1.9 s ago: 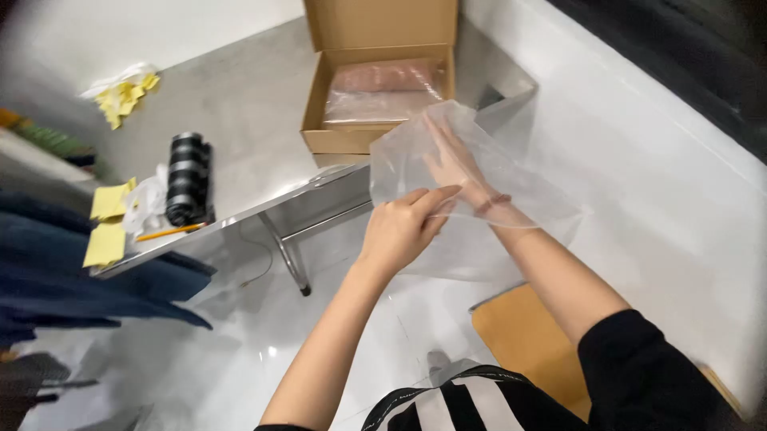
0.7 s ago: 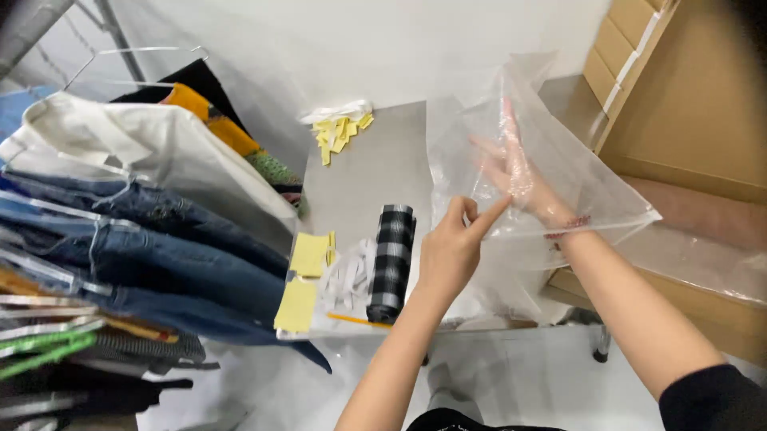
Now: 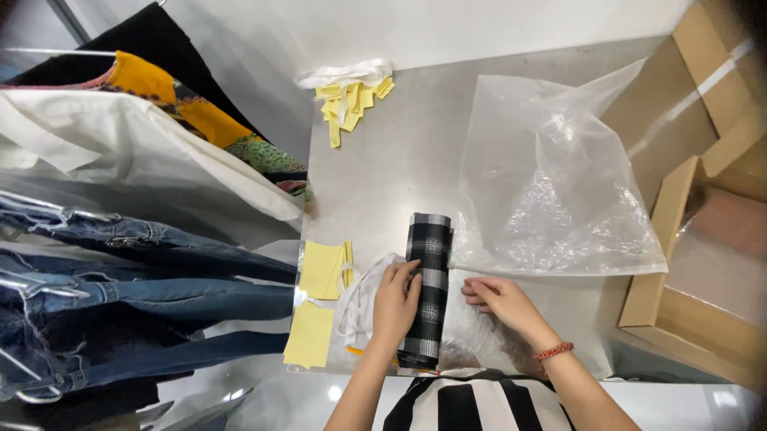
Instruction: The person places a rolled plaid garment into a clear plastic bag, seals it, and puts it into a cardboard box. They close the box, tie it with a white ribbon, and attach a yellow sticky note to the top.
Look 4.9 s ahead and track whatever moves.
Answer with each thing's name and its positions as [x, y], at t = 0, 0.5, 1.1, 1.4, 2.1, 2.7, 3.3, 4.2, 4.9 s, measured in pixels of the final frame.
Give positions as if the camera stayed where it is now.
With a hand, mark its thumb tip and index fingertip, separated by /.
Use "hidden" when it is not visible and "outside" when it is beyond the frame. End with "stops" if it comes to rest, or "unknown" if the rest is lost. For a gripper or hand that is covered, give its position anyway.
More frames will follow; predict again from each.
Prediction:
clear plastic bag: [554, 180] [554, 180] [536, 175] [544, 165] [560, 170] [552, 163] [544, 222] [536, 187] [509, 198]
rolled plaid garment: [427, 290] [426, 274] [615, 235] [636, 281] [594, 331] [553, 232] [543, 205] [524, 115] [500, 120]
left hand: [417, 276]/[417, 261] [413, 276]/[412, 258] [502, 277]/[496, 221] [499, 257]/[502, 237] [486, 237]/[497, 240] [481, 242]/[509, 225] [478, 273]/[466, 246] [461, 239]/[458, 251] [433, 252]/[432, 264]
right hand: [473, 282]/[465, 281] [402, 260]/[418, 259] [623, 221]/[626, 209] [650, 268]/[649, 246] [580, 318]/[576, 282] [568, 205]/[558, 212] [545, 212]/[560, 193] [489, 146]/[499, 113] [534, 252]/[551, 228]

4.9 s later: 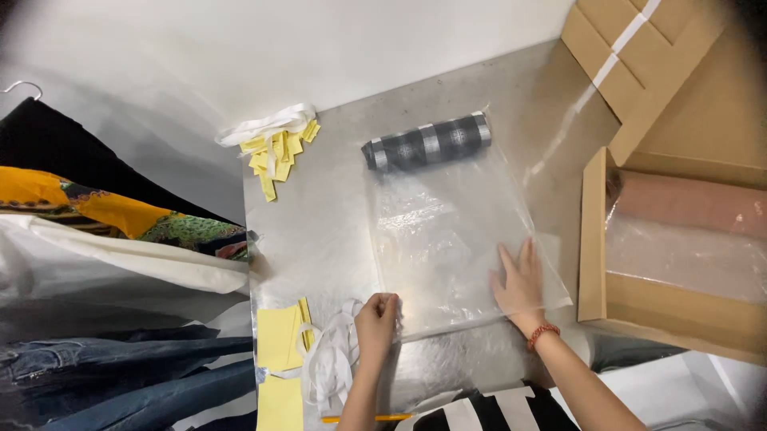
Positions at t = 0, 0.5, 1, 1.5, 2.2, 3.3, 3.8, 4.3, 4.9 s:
clear plastic bag: [453, 227] [448, 244] [445, 222] [445, 220] [456, 230] [448, 226] [449, 232] [448, 232] [442, 234]
left hand: [392, 298]/[394, 311] [377, 271]/[358, 252] [420, 194]/[403, 176] [410, 209]/[395, 191] [413, 285]/[397, 260] [417, 278]/[419, 282] [401, 280]/[408, 284] [419, 277]/[422, 278] [397, 258]/[404, 265]
right hand: [490, 271]/[500, 244] [493, 289]/[484, 286] [441, 177]/[436, 156] [476, 193]/[476, 174] [497, 300]/[501, 272] [415, 267]/[415, 268] [406, 280]/[415, 283] [426, 268]/[426, 284] [406, 260]/[412, 272]

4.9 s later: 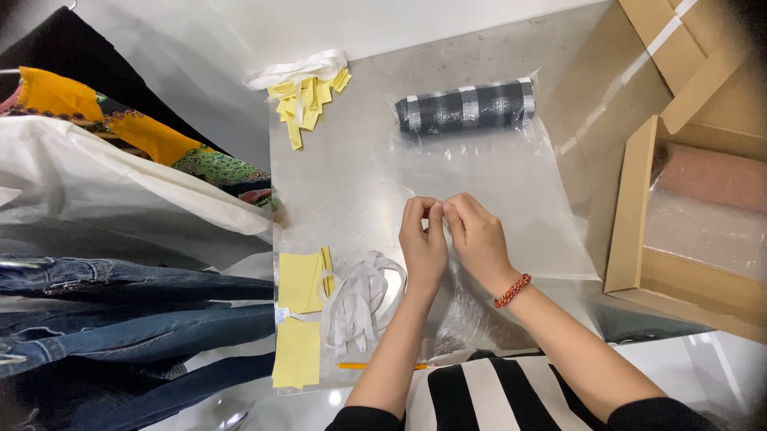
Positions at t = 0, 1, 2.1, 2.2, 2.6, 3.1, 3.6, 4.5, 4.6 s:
clear plastic bag: [489, 177] [476, 199] [483, 156] [476, 126] [500, 192] [499, 207] [496, 204] [487, 217] [490, 215]
rolled plaid garment: [465, 108] [465, 108] [466, 114] [464, 129] [486, 159] [485, 176] stops
left hand: [435, 202]/[441, 211] [377, 204]/[387, 206] [382, 126]/[385, 137] [381, 106]/[386, 116] [414, 232]/[427, 236] [471, 223]/[468, 191] [487, 241]/[486, 215] [413, 222]/[395, 216] [413, 220]/[402, 222]
right hand: [445, 204]/[448, 219] [566, 224]/[566, 218] [582, 90]/[580, 104] [598, 64]/[589, 81] [603, 200]/[605, 205] [528, 202]/[545, 168] [481, 227]/[484, 203] [551, 207]/[565, 204] [554, 204]/[563, 204]

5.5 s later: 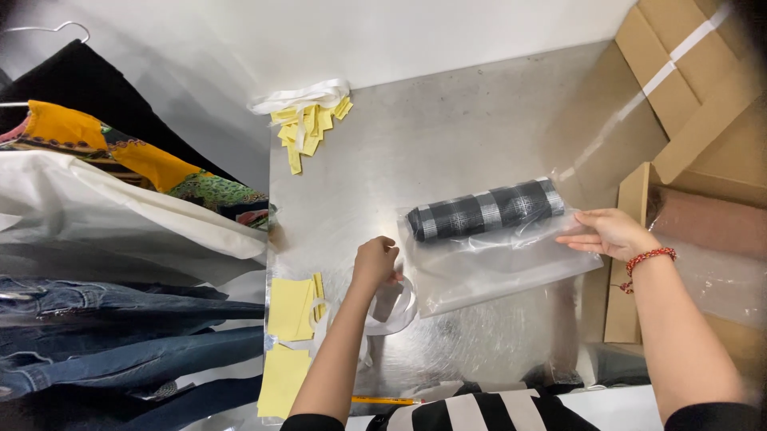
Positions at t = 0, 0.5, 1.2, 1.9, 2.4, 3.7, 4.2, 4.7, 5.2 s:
clear plastic bag: [494, 242] [498, 235] [490, 219] [485, 239] [479, 231] outside stops
rolled plaid garment: [485, 211] [490, 206] [491, 208] [485, 230] [480, 221] outside stops
brown cardboard box: [703, 257] [703, 257] [703, 257] [703, 257] [703, 257] outside outside outside outside
left hand: [392, 250]/[394, 246] [427, 255]/[426, 265] [413, 226]/[414, 232] [391, 248]/[381, 242] [420, 210]/[406, 200] [654, 305]/[656, 269] [635, 291]/[632, 261] [634, 270]/[628, 243] [634, 266]/[628, 241]
right hand: [576, 214]/[570, 219] [581, 203]/[574, 210] [587, 233]/[580, 232] [561, 259]/[561, 256] [541, 235]/[555, 224] outside outside outside outside

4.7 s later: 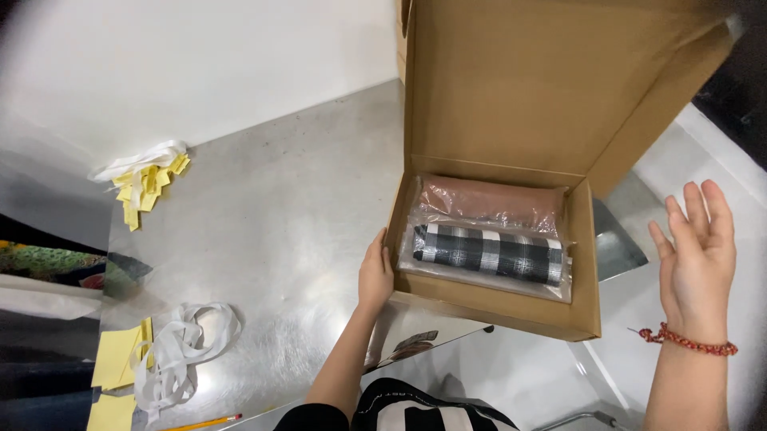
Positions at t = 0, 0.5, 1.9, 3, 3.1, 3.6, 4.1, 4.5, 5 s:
brown cardboard box: [497, 210] [499, 210] [492, 254] [508, 230] [507, 230] [497, 186] [502, 183] [501, 192] [499, 193]
left hand: [384, 249]/[383, 229] [384, 246]/[384, 228] [388, 268]/[380, 250] [329, 221]/[368, 229] [321, 217]/[318, 259] [315, 191]/[343, 196] [319, 186]/[333, 177] [311, 175]/[314, 137] [314, 164]/[350, 161]
right hand: [677, 214]/[707, 186] [652, 148]/[659, 117] [600, 354]/[598, 336] [708, 289]/[668, 277] [727, 272]/[667, 241] [651, 173]/[664, 157] [690, 158]/[664, 164] [696, 162]/[680, 197] [696, 162]/[642, 155]

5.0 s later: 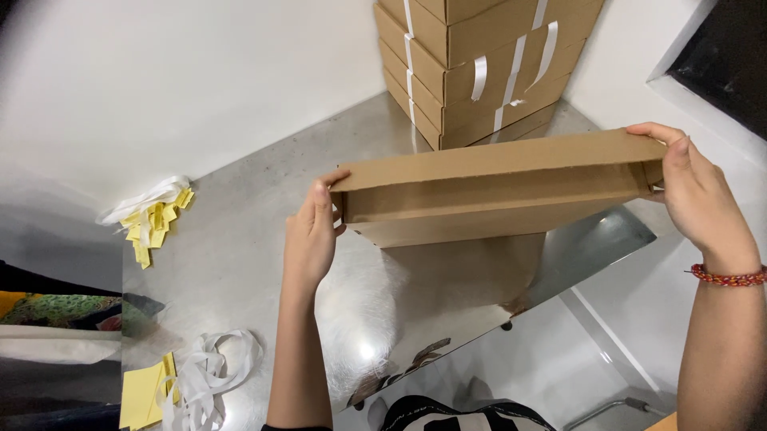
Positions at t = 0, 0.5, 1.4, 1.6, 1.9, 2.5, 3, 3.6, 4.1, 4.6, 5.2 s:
brown cardboard box: [497, 189] [490, 197] [443, 241] [419, 237] [409, 231] [405, 237] stops
white ribbon: [210, 374] [210, 374] [210, 374] [210, 374] [210, 374] [219, 365] [163, 410] outside outside outside outside
left hand: [317, 182]/[350, 176] [352, 227]/[329, 203] [321, 282]/[331, 263] [304, 310]/[307, 300] [287, 343]/[290, 329] [197, 408]/[168, 399] outside/[142, 415] outside outside outside outside
right hand: [680, 135]/[629, 135] [639, 195]/[664, 166] [578, 245]/[556, 245] [505, 256]/[501, 240] [479, 259]/[477, 240] [282, 357]/[277, 348] [270, 420]/[278, 368] outside outside outside outside

